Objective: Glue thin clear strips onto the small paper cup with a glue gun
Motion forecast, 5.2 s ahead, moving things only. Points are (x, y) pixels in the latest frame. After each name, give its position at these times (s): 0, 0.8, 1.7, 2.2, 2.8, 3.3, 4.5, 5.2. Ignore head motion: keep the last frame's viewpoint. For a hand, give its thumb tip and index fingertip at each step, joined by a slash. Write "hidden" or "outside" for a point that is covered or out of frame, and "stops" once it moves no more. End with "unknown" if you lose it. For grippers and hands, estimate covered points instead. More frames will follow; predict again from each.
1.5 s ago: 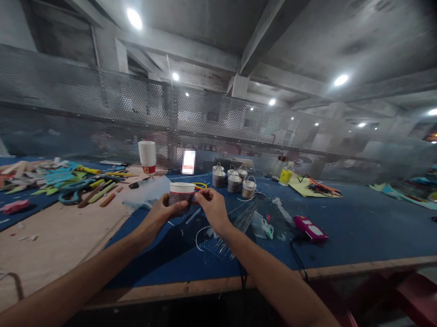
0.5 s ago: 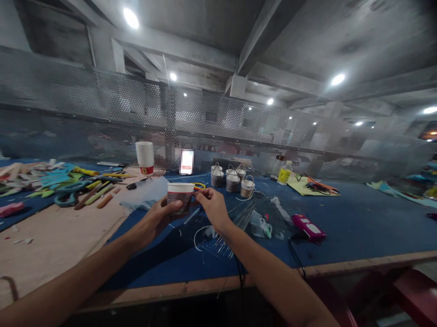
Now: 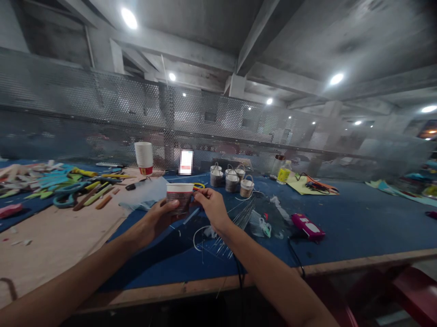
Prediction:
small brown-wrapped paper cup: (180, 197) (182, 197) (181, 198) (181, 198) (180, 197) (180, 196) (176, 195) (180, 178)
blue hot glue gun: hidden hidden hidden hidden hidden hidden (208, 202) (227, 175)
left hand: (182, 200)/(191, 194) (181, 198)/(191, 197) (190, 203)/(194, 197) (187, 203)/(194, 198) (183, 198)/(192, 194) (184, 199)/(190, 194) (182, 200)/(183, 193) (188, 184)/(187, 180)
right hand: (193, 193)/(195, 195) (195, 191)/(197, 194) (191, 195)/(192, 198) (192, 194)/(194, 197) (191, 191)/(195, 193) (187, 197)/(189, 198) (208, 209)/(213, 202) (223, 179)/(222, 186)

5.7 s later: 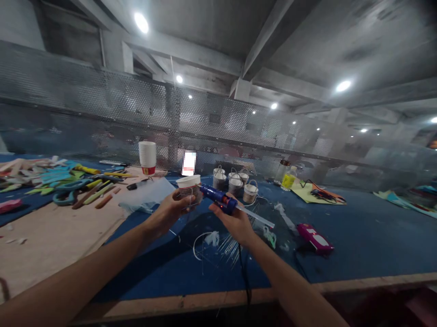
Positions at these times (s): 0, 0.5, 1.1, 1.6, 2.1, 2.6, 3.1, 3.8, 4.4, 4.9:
right hand: (211, 206)/(218, 208) (210, 209)/(220, 216) (209, 210)/(219, 217) (210, 209)/(221, 216) (212, 208)/(222, 215) (213, 207)/(223, 215) (214, 206)/(225, 213) (214, 206)/(224, 211) (215, 205)/(221, 209) (215, 205)/(221, 208)

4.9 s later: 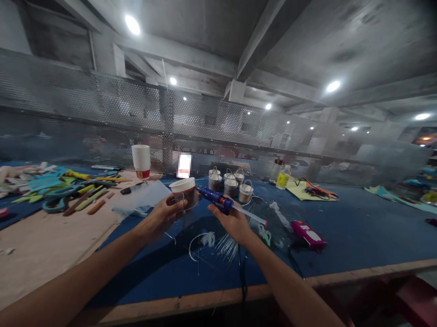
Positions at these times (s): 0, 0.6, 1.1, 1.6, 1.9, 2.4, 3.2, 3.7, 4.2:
small brown-wrapped paper cup: (184, 193) (182, 193) (182, 194) (179, 193) (182, 194) (187, 197) (190, 199) stops
blue hot glue gun: (216, 199) (222, 196) (201, 207) (207, 213) stops
left hand: (189, 201)/(192, 191) (189, 196)/(189, 190) (191, 198)/(186, 192) (190, 197)/(175, 193) (191, 198)/(184, 193) (195, 202)/(196, 193) (195, 202)/(200, 193) stops
right hand: (209, 206)/(216, 209) (216, 201)/(221, 198) (205, 217)/(208, 209) (175, 215)/(185, 209) (199, 194)/(198, 202) (208, 190)/(204, 196) (208, 190)/(205, 198) stops

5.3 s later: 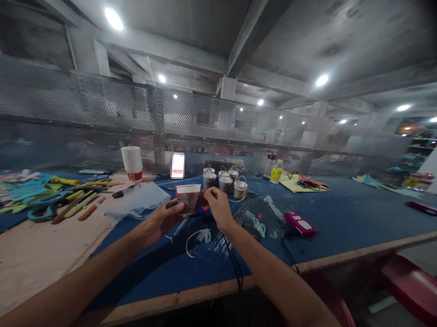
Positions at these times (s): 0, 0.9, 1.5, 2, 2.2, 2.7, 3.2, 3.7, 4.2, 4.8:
small brown-wrapped paper cup: (188, 199) (186, 201) (183, 200) (181, 198) (181, 198) (182, 194) stops
left hand: (187, 203)/(194, 197) (190, 203)/(196, 197) (188, 200)/(195, 195) (183, 201)/(189, 197) (181, 199)/(186, 196) (180, 196)/(188, 192) (183, 198)/(187, 190) (184, 199)/(187, 192) (184, 199)/(188, 192) (181, 195)/(187, 194)
right hand: (203, 191)/(203, 198) (198, 195)/(197, 201) (198, 194)/(195, 201) (181, 213)/(181, 213) (196, 197)/(192, 201) (200, 210)/(206, 208) (196, 196)/(194, 188) (187, 205)/(186, 198) (188, 210)/(183, 202) (200, 209)/(205, 203)

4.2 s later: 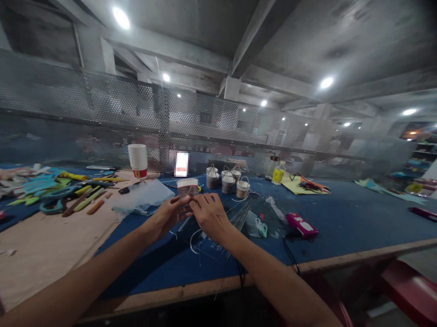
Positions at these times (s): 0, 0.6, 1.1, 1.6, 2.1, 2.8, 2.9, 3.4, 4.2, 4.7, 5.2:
blue hot glue gun: hidden (204, 204) (204, 198) (223, 178) (215, 194) (214, 194) (214, 194) (213, 195) (215, 195) stops
right hand: (193, 207)/(188, 199) (204, 208)/(209, 201) (206, 205)/(209, 201) (220, 184)/(218, 188) (205, 202)/(206, 203) (205, 203)/(211, 206) (205, 203)/(212, 207) (205, 203)/(213, 207) (206, 201)/(215, 206) (206, 201)/(214, 205) (208, 199)/(212, 201)

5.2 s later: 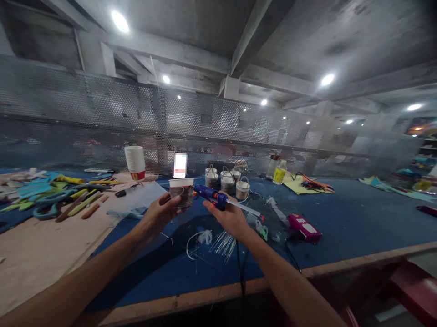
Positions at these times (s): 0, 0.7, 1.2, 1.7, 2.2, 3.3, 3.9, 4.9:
small brown-wrapped paper cup: (181, 192) (180, 191) (177, 194) (176, 195) (175, 195) (182, 200) stops
blue hot glue gun: (212, 196) (216, 193) (205, 202) (199, 205) hidden (203, 210) stops
left hand: (184, 195)/(187, 190) (181, 195)/(185, 189) (180, 197)/(185, 189) (177, 196)/(183, 188) (185, 201)/(190, 189) (183, 199)/(195, 192) (183, 201)/(195, 193) (184, 203)/(196, 195)
right hand: (204, 202)/(209, 204) (207, 198)/(210, 202) (207, 210)/(212, 201) (203, 206)/(206, 200) (184, 207)/(186, 205) (202, 188)/(204, 191) (203, 189)/(204, 192) (202, 192)/(203, 194)

